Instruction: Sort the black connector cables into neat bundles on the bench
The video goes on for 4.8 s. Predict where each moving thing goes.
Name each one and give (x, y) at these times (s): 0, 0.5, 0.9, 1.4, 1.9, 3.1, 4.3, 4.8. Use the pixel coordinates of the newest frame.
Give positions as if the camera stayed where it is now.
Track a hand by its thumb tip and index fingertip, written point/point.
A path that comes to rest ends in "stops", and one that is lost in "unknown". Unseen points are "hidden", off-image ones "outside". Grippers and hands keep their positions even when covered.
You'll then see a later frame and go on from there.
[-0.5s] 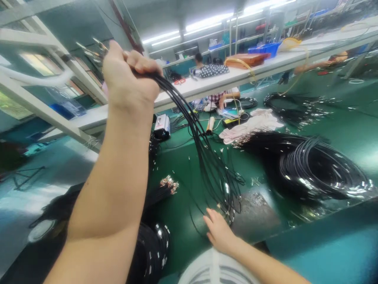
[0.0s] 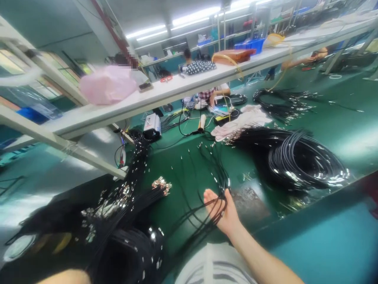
bundle of black connector cables: (211, 209) (194, 220) (194, 217) (205, 199) (179, 191) (174, 176) (132, 169) (122, 160)
right hand: (223, 189)/(211, 190) (200, 192)/(197, 195) (201, 203)/(193, 208) (209, 196)/(209, 185) (219, 205)/(220, 198) (216, 193)/(219, 191) (259, 188)/(258, 191) (217, 184)/(218, 179)

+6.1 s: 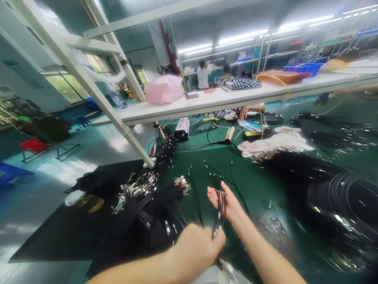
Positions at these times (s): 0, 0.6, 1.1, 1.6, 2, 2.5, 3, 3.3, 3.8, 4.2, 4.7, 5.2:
bundle of black connector cables: (220, 217) (216, 175) (206, 152) (202, 153) (200, 166) (216, 187) (221, 187) (206, 172) (152, 175) (166, 196) (159, 196) (159, 196)
left hand: (210, 245)/(218, 235) (201, 152)/(199, 148) (204, 122)/(196, 109) (205, 117)/(211, 117) (210, 143)/(217, 148) (224, 186)/(226, 190) (227, 176)/(228, 178) (192, 145)/(197, 152) (96, 132)/(72, 125) (169, 181)/(170, 177) (118, 237)/(112, 218) (122, 227)/(128, 212)
right hand: (220, 184)/(214, 189) (215, 189)/(209, 188) (209, 174)/(204, 173) (197, 180)/(194, 181) (192, 210)/(191, 207) (226, 152)/(217, 139) (206, 158)/(196, 160) (194, 164)/(190, 139) (139, 187)/(133, 184) (136, 226)/(136, 214) (150, 230)/(142, 210) (150, 224)/(142, 208)

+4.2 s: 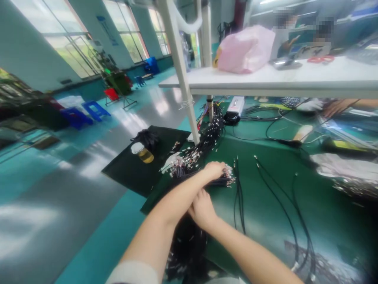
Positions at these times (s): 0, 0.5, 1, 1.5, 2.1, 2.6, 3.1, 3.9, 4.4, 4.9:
small bunch of black connector cables: (239, 201) (239, 201) (239, 201) (239, 201) (252, 217) (252, 200) (266, 196) (254, 193) (273, 197) (273, 198)
small bunch of black connector cables: (289, 209) (289, 209) (289, 209) (289, 209) (289, 209) (289, 209) (289, 209) (314, 203) (308, 208) (301, 203)
left hand: (224, 171)/(224, 166) (169, 201)/(167, 183) (172, 192)/(178, 182) (206, 196)/(208, 182) (253, 202)/(256, 192) (254, 193)/(252, 192) (272, 188)/(264, 190) (264, 182)/(260, 184) (285, 185)/(281, 188) (285, 187)/(283, 191)
right hand: (189, 204)/(189, 191) (197, 211)/(192, 188) (196, 204)/(190, 184) (247, 244)/(250, 223) (276, 234)/(271, 236) (254, 179)/(257, 181) (273, 165)/(270, 170) (303, 201)/(304, 201) (301, 207)/(299, 205) (292, 206)/(289, 203)

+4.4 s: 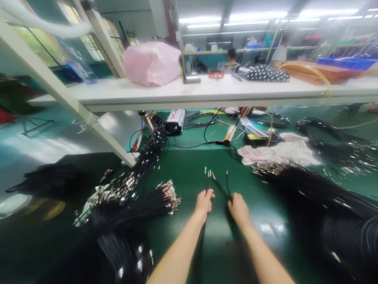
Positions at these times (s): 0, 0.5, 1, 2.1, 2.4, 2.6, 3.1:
small bunch of black connector cables: (207, 204) (206, 205) (226, 210) (246, 198) (197, 168) (178, 164) (186, 162)
small bunch of black connector cables: (233, 202) (221, 204) (228, 226) (258, 203) (210, 166) (189, 159) (228, 175)
left hand: (212, 189)/(213, 191) (212, 191)/(214, 194) (242, 209)/(241, 214) (259, 197)/(255, 204) (208, 157)/(205, 164) (185, 150)/(186, 156) (193, 152)/(192, 157)
right hand: (232, 201)/(232, 199) (223, 206)/(220, 203) (302, 154)/(278, 136) (242, 175)/(246, 183) (210, 132)/(210, 128) (195, 137)/(195, 135) (224, 170)/(217, 169)

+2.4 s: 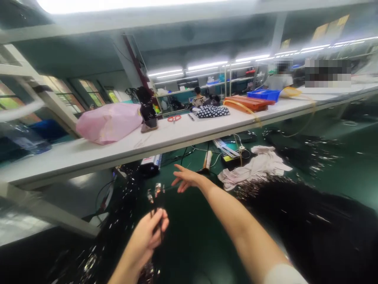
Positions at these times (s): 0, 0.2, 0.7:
small bunch of black connector cables: (158, 225) (140, 222) (161, 208)
small bunch of black connector cables: (161, 225) (147, 215) (201, 214)
left hand: (165, 208)/(166, 216) (144, 205)/(146, 211) (166, 195)/(166, 201)
right hand: (174, 172)/(176, 166) (162, 180)/(164, 176) (198, 210)/(192, 210)

